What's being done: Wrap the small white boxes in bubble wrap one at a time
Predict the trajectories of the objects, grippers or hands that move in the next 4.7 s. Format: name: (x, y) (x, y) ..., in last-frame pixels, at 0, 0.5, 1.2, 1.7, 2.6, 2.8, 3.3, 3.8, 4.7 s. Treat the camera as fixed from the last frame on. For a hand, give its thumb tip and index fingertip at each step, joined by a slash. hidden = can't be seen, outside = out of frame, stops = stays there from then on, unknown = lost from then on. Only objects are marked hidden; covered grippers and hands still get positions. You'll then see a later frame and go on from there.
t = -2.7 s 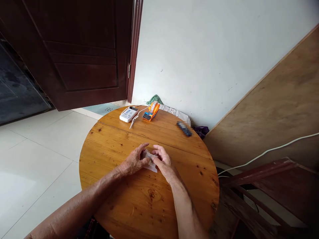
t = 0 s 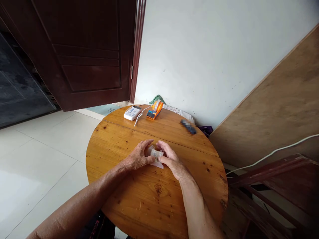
sheet of bubble wrap: (157, 157) (156, 157) (155, 157) (154, 168) (154, 159) (158, 154) (155, 150) (157, 151) (152, 163)
small white box: (156, 155) (155, 156) (155, 156) hidden hidden (156, 162) (152, 158) stops
left hand: (154, 158)/(153, 141) (155, 156)/(152, 141) (151, 150)/(151, 140) (157, 155)/(153, 158) (152, 148)/(151, 143) (149, 144)/(147, 140) (138, 145)/(140, 135) (152, 151)/(153, 148) (151, 171)/(153, 146)
right hand: (157, 156)/(157, 141) (159, 147)/(159, 141) (159, 147)/(158, 148) (176, 141)/(175, 138) (155, 150)/(165, 137) (169, 148)/(168, 142) (172, 148)/(172, 142) stops

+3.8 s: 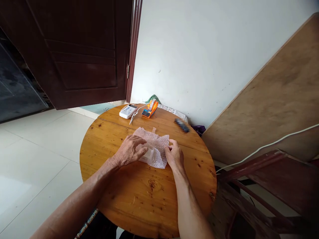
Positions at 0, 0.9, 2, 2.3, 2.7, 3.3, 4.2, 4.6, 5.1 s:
sheet of bubble wrap: (152, 148) (146, 160) (146, 160) (146, 160) (146, 160) (145, 161) (145, 161) (147, 160) (149, 160)
small white box: (147, 154) (147, 154) (147, 154) (147, 154) (147, 154) (186, 154) stops
left hand: (147, 148)/(147, 145) (145, 167)/(148, 143) (148, 174)/(146, 145) (148, 173)/(145, 144) (148, 175)/(144, 143) (152, 179)/(148, 150) (152, 180)/(149, 154) (145, 177)/(149, 159) (157, 180)/(156, 152)
right hand: (167, 147)/(167, 140) (165, 147)/(168, 140) (167, 145)/(170, 138) (168, 147)/(167, 140) (158, 145)/(158, 135) (187, 157)/(190, 146) (152, 151)/(149, 144) (152, 152)/(149, 144) (159, 152)/(151, 145)

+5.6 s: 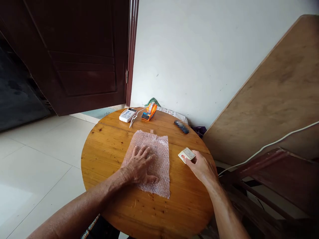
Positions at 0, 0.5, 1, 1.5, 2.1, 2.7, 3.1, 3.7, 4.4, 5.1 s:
sheet of bubble wrap: (150, 163) (149, 163) (149, 163) (149, 163) (149, 164) (153, 151) (152, 150) (152, 154) (151, 149) (142, 148)
small white box: (187, 155) (156, 149) (150, 155) (150, 156) (150, 156) (152, 155) (152, 155) (152, 155) (149, 158) hidden
left hand: (159, 183)/(156, 156) (156, 175)/(155, 152) unknown
right hand: (187, 157)/(190, 150) (154, 149)/(155, 145) (152, 162)/(151, 146) (152, 162)/(150, 151) (152, 162)/(150, 149) (166, 151)/(158, 145) (158, 154)/(159, 155) (157, 158)/(159, 160) (153, 161)/(147, 161) (145, 163)/(143, 160)

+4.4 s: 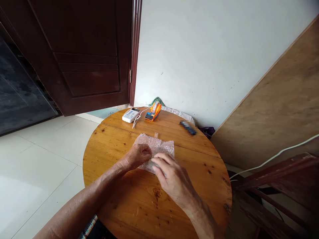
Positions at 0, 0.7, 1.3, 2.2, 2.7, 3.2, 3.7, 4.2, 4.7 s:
sheet of bubble wrap: (154, 151) (145, 150) (151, 148) (160, 158) (157, 154) (156, 153) (155, 153) (156, 157) (156, 156)
small white box: (152, 161) hidden hidden (160, 165) hidden hidden hidden (155, 165) hidden
left hand: (149, 156)/(151, 158) (133, 154)/(128, 147) (150, 158)/(152, 159) (151, 162)/(155, 162) (154, 164)/(157, 163) (155, 166)/(159, 162) (154, 165)/(155, 160) (152, 167)/(158, 157) (153, 167)/(161, 163)
right hand: (156, 165)/(150, 165) (148, 166)/(146, 163) (151, 166)/(148, 148) (167, 166)/(166, 157) (163, 162)/(162, 153) (161, 169)/(156, 156) (160, 171)/(156, 150) (163, 157)/(155, 157) (162, 154)/(158, 153)

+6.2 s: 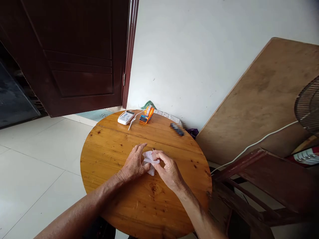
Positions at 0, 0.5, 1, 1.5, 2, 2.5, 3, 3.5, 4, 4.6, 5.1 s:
small white box: hidden (149, 166) (150, 164) (147, 159) (146, 157) stops
left hand: (148, 164)/(148, 145) (148, 166)/(146, 160) (147, 168)/(151, 158) (149, 164)/(148, 148) (150, 161)/(145, 143) (149, 157)/(145, 146) (147, 153)/(143, 144) (148, 153)/(144, 144) (144, 161)/(146, 150) (145, 160)/(146, 154) (147, 160)/(146, 154)
right hand: (155, 161)/(154, 162) (155, 168)/(151, 168) (154, 167)/(150, 163) (148, 153)/(149, 157) (149, 145)/(148, 149) (149, 148)/(148, 151) (150, 147)/(148, 151) (149, 147)/(148, 152) (149, 146)/(147, 150) (150, 146)/(147, 148) (150, 149)/(147, 151)

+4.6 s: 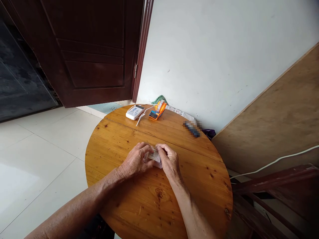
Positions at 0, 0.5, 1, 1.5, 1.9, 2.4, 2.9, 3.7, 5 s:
left hand: (152, 161)/(154, 154) (155, 162)/(154, 154) (154, 160)/(153, 152) (153, 160)/(155, 153) (154, 160)/(156, 155) (155, 162)/(156, 156) (152, 161)/(155, 155) (149, 159)/(157, 156) (148, 153)/(150, 147)
right hand: (159, 146)/(155, 148) (159, 150)/(155, 151) (160, 156)/(154, 155) (159, 160)/(153, 158) (163, 156)/(157, 155) (166, 152)/(161, 153) (161, 157)/(157, 159) (158, 151)/(156, 140) (158, 157)/(155, 153)

